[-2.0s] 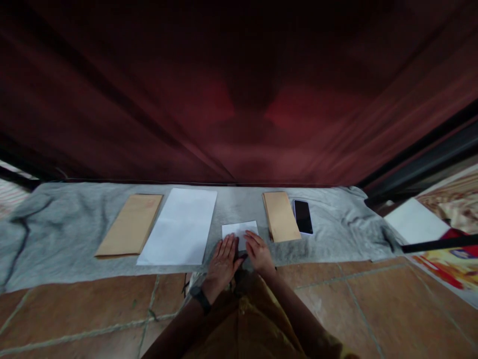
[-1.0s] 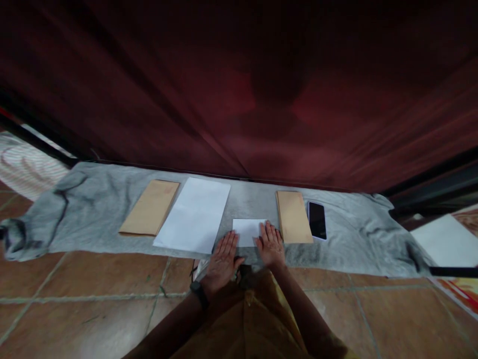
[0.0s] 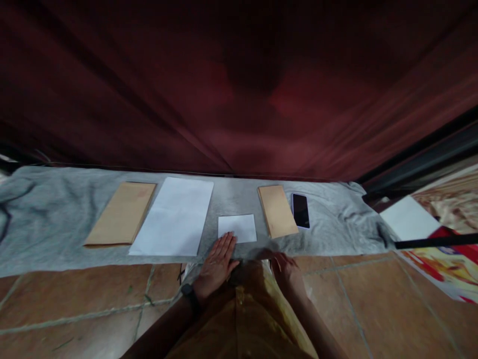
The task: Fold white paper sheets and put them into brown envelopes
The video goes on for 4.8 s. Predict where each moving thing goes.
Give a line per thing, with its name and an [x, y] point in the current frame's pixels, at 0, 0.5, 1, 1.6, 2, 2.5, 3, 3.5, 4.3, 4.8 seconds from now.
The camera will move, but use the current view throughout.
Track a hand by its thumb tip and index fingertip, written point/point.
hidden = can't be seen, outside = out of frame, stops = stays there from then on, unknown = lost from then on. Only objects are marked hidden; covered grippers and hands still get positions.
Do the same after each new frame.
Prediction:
left hand: [237, 261]/[237, 239] [237, 262]/[237, 247] [238, 266]/[235, 246] [233, 269]/[229, 246] [232, 266]/[232, 244] [224, 261]/[233, 244] [218, 261]/[232, 244] [243, 252]/[240, 232] [225, 240]/[221, 225] [221, 231]/[219, 218]
right hand: [274, 260]/[269, 258] [220, 240]/[214, 233] [224, 233]/[217, 225] [225, 233]/[220, 224] [241, 239]/[239, 226] [246, 258]/[242, 241] [249, 259]/[247, 242] [250, 258]/[248, 242] [251, 258]/[248, 242] [254, 241]/[252, 230]

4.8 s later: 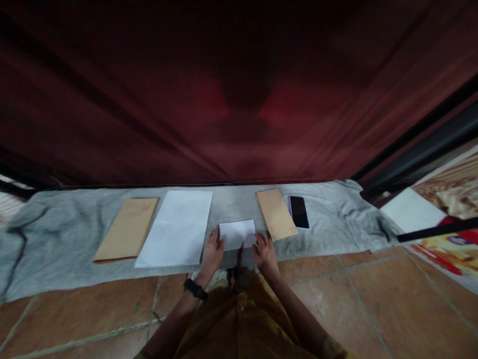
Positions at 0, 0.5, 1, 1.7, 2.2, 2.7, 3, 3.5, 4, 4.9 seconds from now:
folded white paper: [238, 234] [238, 235] [235, 234] [236, 230] [236, 234] [237, 241] [239, 247] [236, 246] [230, 246] [228, 248]
left hand: [222, 239]/[220, 226] [222, 237]/[222, 228] [227, 241]/[226, 238] [223, 249]/[230, 246] [220, 236]/[219, 227] [223, 239]/[225, 238] [223, 245]/[227, 243] [221, 241]/[220, 240] [224, 242]/[222, 232] [123, 239]/[106, 245]
right hand: [255, 246]/[253, 234] [255, 243]/[254, 231] [255, 242]/[255, 230] [257, 247]/[254, 243] [260, 254]/[253, 248] [260, 252]/[256, 240] [258, 247]/[257, 232] [258, 246]/[255, 241] [257, 250]/[250, 240] [259, 253]/[250, 241]

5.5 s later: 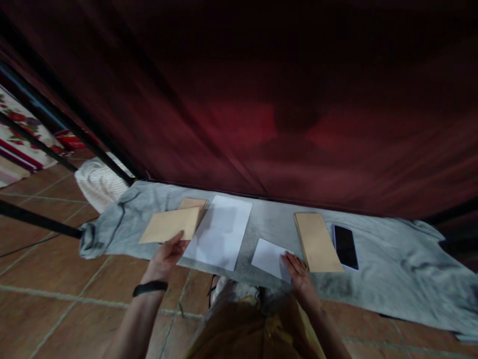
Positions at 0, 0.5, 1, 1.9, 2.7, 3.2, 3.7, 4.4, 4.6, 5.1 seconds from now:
folded white paper: [273, 260] [312, 257] stops
brown envelope: [171, 225] [237, 236] [252, 245] [256, 266] [259, 277] [273, 305] [257, 283] [210, 243] [205, 241] [183, 232]
left hand: [184, 235]/[179, 233] [252, 257]/[246, 250] [261, 265]/[258, 263] [258, 282]/[264, 255] [266, 294]/[274, 272] [274, 316]/[290, 304] [259, 296]/[273, 274] [219, 252]/[224, 225] [214, 250]/[215, 223] [198, 235]/[193, 214]
right hand: [297, 277]/[285, 257] [270, 257]/[267, 246] [273, 258]/[268, 253] [283, 272]/[274, 265] unknown

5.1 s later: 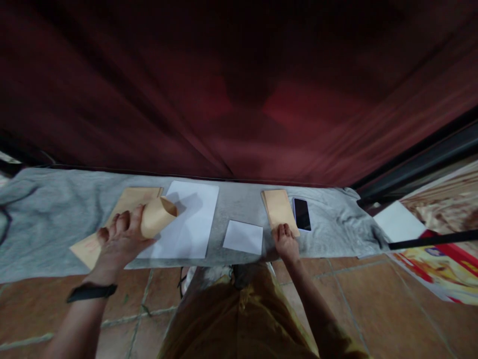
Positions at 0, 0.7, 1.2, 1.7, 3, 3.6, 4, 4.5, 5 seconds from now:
folded white paper: [243, 237] [243, 237] [243, 237] [245, 235] [244, 236] [249, 214] [245, 230] stops
left hand: [151, 231]/[140, 207] [144, 230]/[144, 207] [218, 250]/[221, 231] [238, 274]/[243, 248] [236, 268]/[242, 245] [231, 235]/[230, 216] [237, 262]/[237, 242] [238, 251]/[239, 232] [238, 241]/[239, 225]
right hand: [276, 232]/[278, 226] [273, 236]/[277, 225] [243, 253]/[240, 238] [250, 260]/[247, 242] [242, 228]/[237, 222] [246, 224]/[240, 221] [241, 252]/[240, 238] [253, 256]/[253, 239] [248, 245]/[247, 231]

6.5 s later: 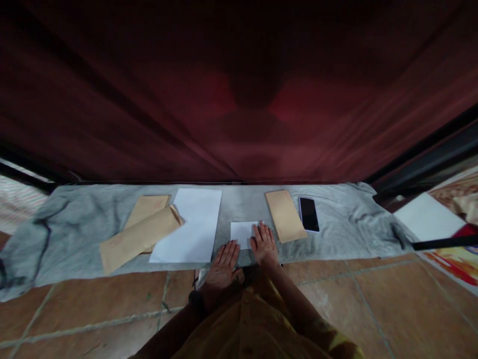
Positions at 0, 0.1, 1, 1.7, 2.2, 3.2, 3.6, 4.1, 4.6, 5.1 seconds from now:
right hand: [253, 239]/[254, 226] [245, 243]/[242, 232] [238, 248]/[235, 236] [262, 262]/[258, 246] [263, 262]/[258, 246] [235, 252]/[231, 240] [242, 237]/[240, 225] [255, 245]/[256, 230] [259, 245]/[256, 230] [252, 262]/[249, 245]

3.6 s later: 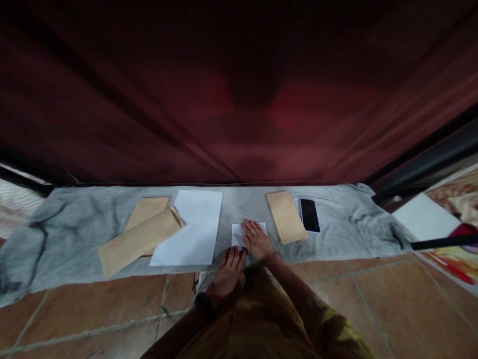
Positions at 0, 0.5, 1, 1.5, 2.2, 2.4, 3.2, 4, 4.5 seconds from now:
left hand: [238, 269]/[244, 252] [246, 259]/[245, 244] [244, 268]/[249, 250] [243, 270]/[248, 248] [233, 263]/[248, 247] [237, 267]/[245, 249] [235, 247]/[234, 235] [229, 246]/[228, 233] [239, 241]/[239, 244]
right hand: [243, 238]/[241, 227] [257, 246]/[257, 232] [260, 246]/[257, 231] [254, 263]/[251, 247] [269, 264]/[265, 248] [269, 263]/[265, 248] [262, 262]/[257, 247] [263, 245]/[257, 243] [257, 232]/[252, 221]

